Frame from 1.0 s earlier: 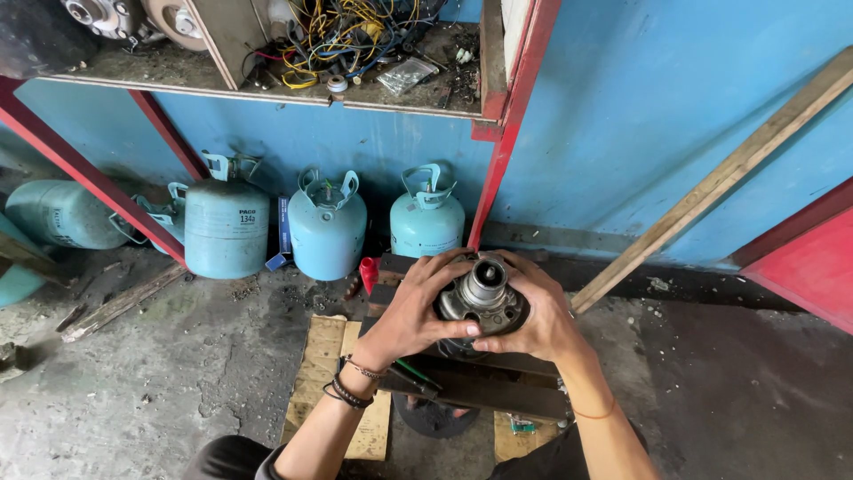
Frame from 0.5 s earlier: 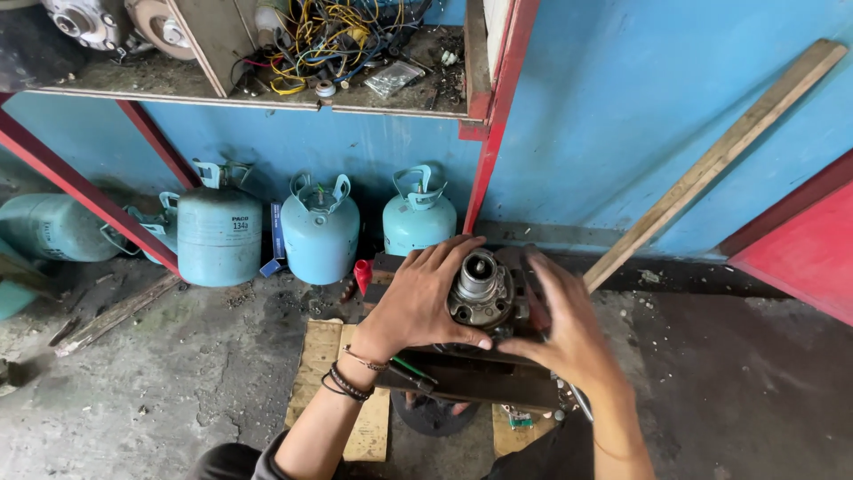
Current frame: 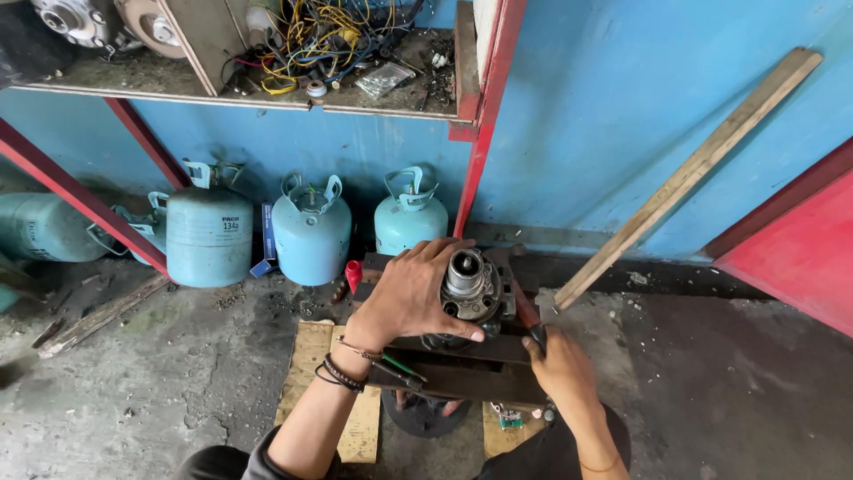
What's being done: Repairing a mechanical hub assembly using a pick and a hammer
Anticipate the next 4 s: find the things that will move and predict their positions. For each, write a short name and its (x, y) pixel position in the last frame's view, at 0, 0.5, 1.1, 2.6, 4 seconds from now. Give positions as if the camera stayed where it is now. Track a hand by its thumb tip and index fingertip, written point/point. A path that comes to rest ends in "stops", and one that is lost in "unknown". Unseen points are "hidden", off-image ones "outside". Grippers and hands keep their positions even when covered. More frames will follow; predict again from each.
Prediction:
claw hammer with red and black handle: (529, 320) (579, 322) (566, 354) (547, 368) (553, 363)
left hand: (480, 338)/(469, 244) (478, 326)/(468, 244) (478, 324)/(468, 254) (469, 321)/(466, 254) (467, 329)/(465, 254)
right hand: (531, 342)/(544, 346) (592, 351)/(564, 346) (593, 397)/(567, 407) (565, 418)/(541, 422) (566, 415)/(551, 377)

